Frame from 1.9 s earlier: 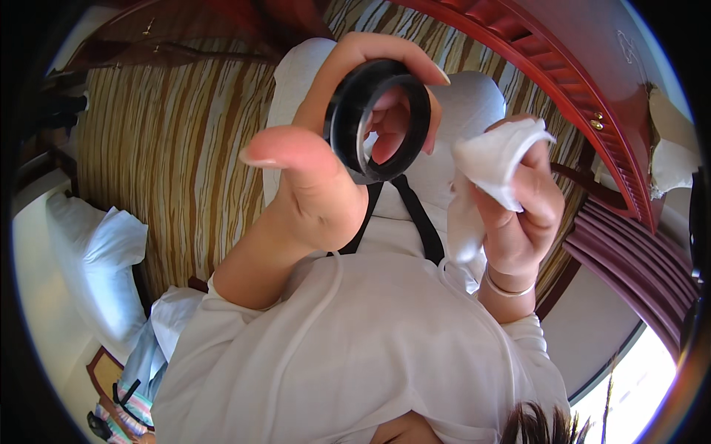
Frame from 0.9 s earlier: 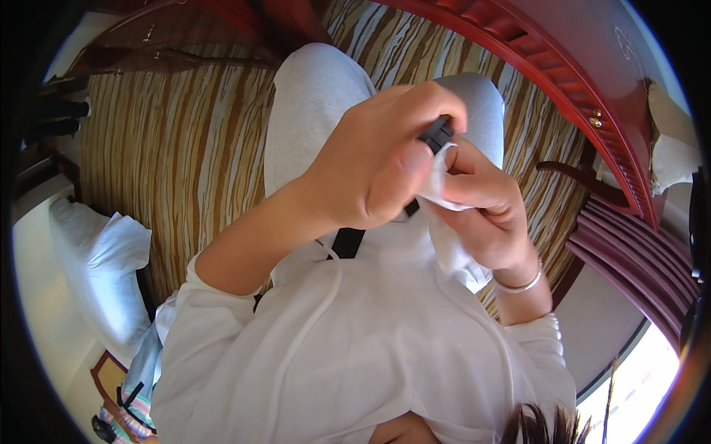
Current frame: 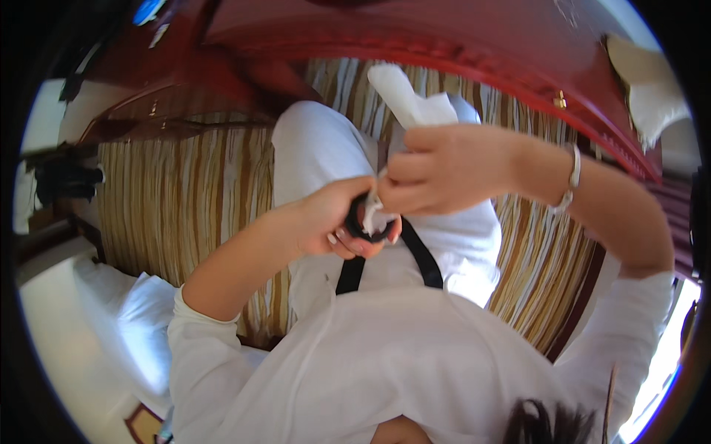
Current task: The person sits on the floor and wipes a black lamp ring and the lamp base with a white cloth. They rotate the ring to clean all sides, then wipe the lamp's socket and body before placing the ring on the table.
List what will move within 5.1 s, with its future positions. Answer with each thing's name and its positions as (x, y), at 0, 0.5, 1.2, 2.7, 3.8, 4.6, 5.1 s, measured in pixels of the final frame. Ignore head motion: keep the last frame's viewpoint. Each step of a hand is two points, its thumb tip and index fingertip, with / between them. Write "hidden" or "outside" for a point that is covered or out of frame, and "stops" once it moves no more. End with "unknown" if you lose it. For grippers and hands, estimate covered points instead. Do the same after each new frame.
black lamp ring: (370, 218) (321, 151) (343, 139) (306, 168) (310, 174) (334, 180) (356, 201)
white cloth: (413, 109) (344, 152) (349, 150) (467, 153) (523, 177) (471, 151) (428, 185)
left hand: (381, 185)/(385, 234) (295, 107)/(344, 135) (325, 116)/(359, 106) (207, 173)/(338, 114) (202, 195)/(305, 75) (247, 202)/(358, 123) (368, 285)/(364, 124)
right hand: (413, 189)/(400, 191) (382, 177)/(355, 168) (383, 180)/(355, 172) (465, 157)/(435, 122) (503, 188)/(487, 170) (466, 168)/(445, 149) (422, 199)/(412, 182)

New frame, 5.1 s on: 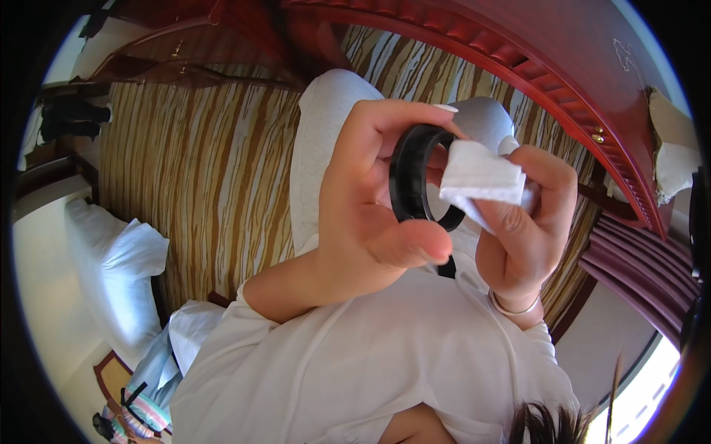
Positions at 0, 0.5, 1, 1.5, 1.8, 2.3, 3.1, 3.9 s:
black lamp ring: (427, 180) (435, 204) (435, 210) (419, 194) (408, 157) (407, 147) (414, 186) (409, 124)
white cloth: (481, 181) (492, 209) (478, 221) (469, 192) (530, 170) (549, 164) (504, 206) (480, 173)
left hand: (443, 287)/(434, 98) (448, 340)/(447, 130) (423, 344)/(450, 140) (432, 293)/(432, 124) (322, 149)/(432, 106) (273, 123)/(447, 96) (255, 284)/(464, 141) (368, 91)/(439, 106)
right hand: (468, 194)/(469, 174) (448, 225)/(452, 208) (446, 236)/(452, 219) (468, 211)/(454, 186) (506, 190)/(507, 154) (524, 184)/(524, 149) (487, 215)/(477, 205) (469, 186)/(467, 143)

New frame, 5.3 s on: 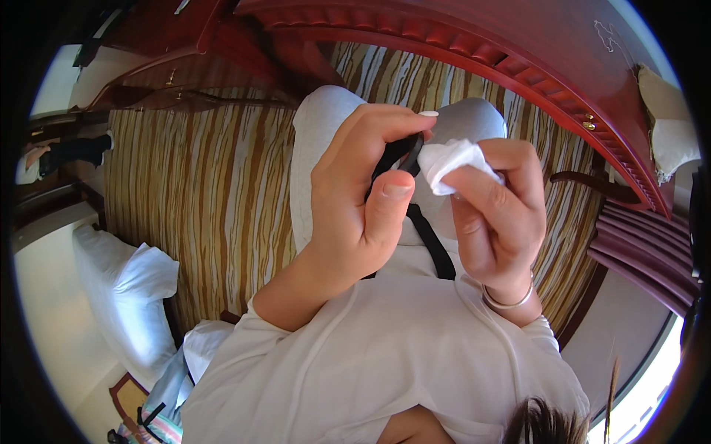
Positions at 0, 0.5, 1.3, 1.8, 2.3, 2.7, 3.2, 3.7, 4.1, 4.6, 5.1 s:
black lamp ring: (400, 158) (370, 142) (385, 169) (370, 152) (386, 161) (395, 156) (387, 167) (405, 158) (407, 148) (406, 150) (394, 129)
white cloth: (454, 164) (482, 168) (433, 181) (463, 161) (431, 172) (446, 158) (470, 169) (440, 157) (470, 159) (440, 154) (472, 157)
left hand: (411, 171)/(423, 122) (269, 139)/(391, 92) (336, 193)/(420, 129) (331, 121)/(401, 117) (356, 140)/(408, 126) (353, 131)/(410, 122) (317, 159)/(415, 132) (389, 148)/(422, 135) (369, 126)/(430, 118) (385, 156)/(429, 126) (374, 136)/(420, 109)
right hand: (453, 194)/(436, 167) (483, 183)/(465, 146) (436, 204)/(420, 182) (467, 175)/(458, 136) (441, 195)/(417, 167) (453, 186)/(434, 156) (468, 205)/(450, 182) (457, 186)/(433, 163) (472, 176)/(456, 148) (450, 186)/(434, 159) (468, 179)/(469, 147)

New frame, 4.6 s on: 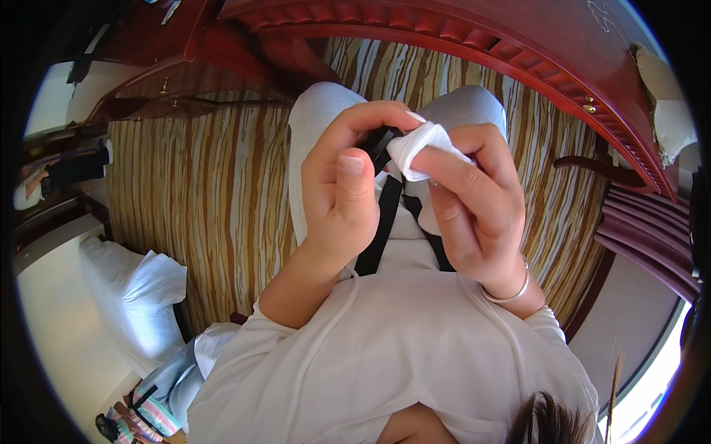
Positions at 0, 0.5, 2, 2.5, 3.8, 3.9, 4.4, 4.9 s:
black lamp ring: (379, 148) (367, 126) (399, 177) (340, 144) (373, 143) (383, 149) (383, 146) (373, 145)
white cloth: (422, 149) (458, 150) (467, 156) (448, 167) (449, 158) (436, 159) (429, 157) (439, 145)
left hand: (350, 158)/(407, 119) (338, 136)/(397, 101) (438, 196)/(442, 158) (238, 150)/(365, 96) (334, 130)/(410, 107) (348, 139)/(416, 121) (365, 152)/(405, 123) (326, 124)/(400, 110)
right hand: (437, 182)/(414, 154) (455, 174)/(454, 139) (494, 145)/(474, 144) (462, 159)/(478, 132) (457, 173)/(442, 168) (446, 178)/(430, 170) (439, 183)/(421, 164) (453, 166)/(429, 142)

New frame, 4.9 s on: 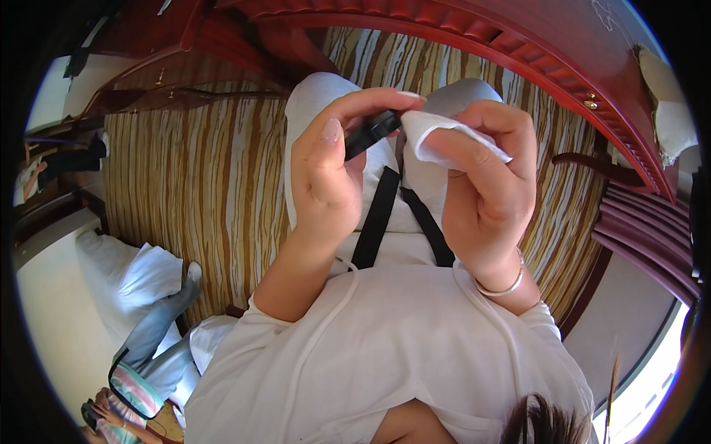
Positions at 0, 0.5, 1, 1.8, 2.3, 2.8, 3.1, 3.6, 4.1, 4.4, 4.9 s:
black lamp ring: (371, 133) (355, 147) (337, 124) (354, 152) (361, 143) (347, 148) (343, 146) (327, 141) (308, 120) (312, 140) (348, 148)
white cloth: (439, 135) (424, 145) (429, 147) (419, 173) (408, 159) (392, 150) (390, 153) (379, 161) (405, 181) (450, 141) (456, 111)
left hand: (323, 111)/(399, 99) (356, 152)/(396, 121) (245, 121)/(354, 77) (302, 146)/(388, 122) (329, 127)/(382, 118) (306, 122)/(359, 125) (292, 119)/(338, 125) (254, 125)/(303, 125) (230, 108)/(320, 61) (192, 149)/(350, 91) (217, 143)/(390, 100)
right hand: (453, 157)/(429, 132) (440, 173)/(413, 146) (452, 153)/(437, 132) (408, 211)/(399, 177) (404, 198)/(395, 160) (406, 169)/(380, 142) (402, 168)/(380, 137) (389, 165)/(368, 141) (423, 148)/(399, 118) (474, 135)/(479, 85) (471, 144)/(461, 121)

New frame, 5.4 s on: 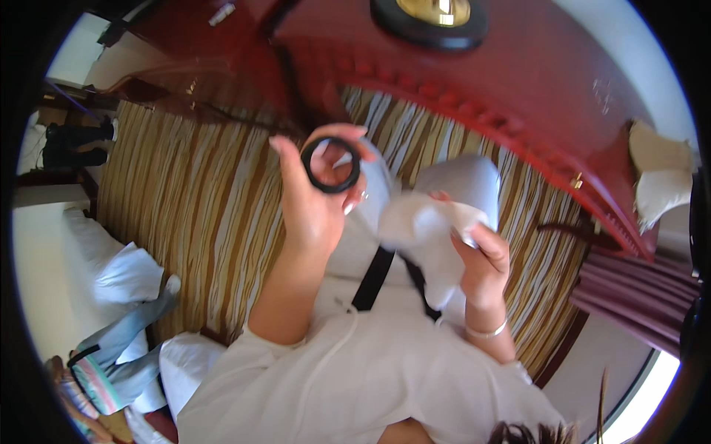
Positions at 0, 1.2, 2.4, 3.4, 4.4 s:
black lamp ring: (331, 164) (528, 68) stops
white cloth: (433, 228) (513, 205) (454, 225) (469, 147) (570, 203)
white and gold table lamp: (431, 13) (431, 13) (431, 13) (431, 13) outside
right hand: (453, 245)/(452, 216) (524, 234)/(514, 205) (490, 222)/(470, 204) (510, 159)/(470, 137) (611, 202)/(587, 167)

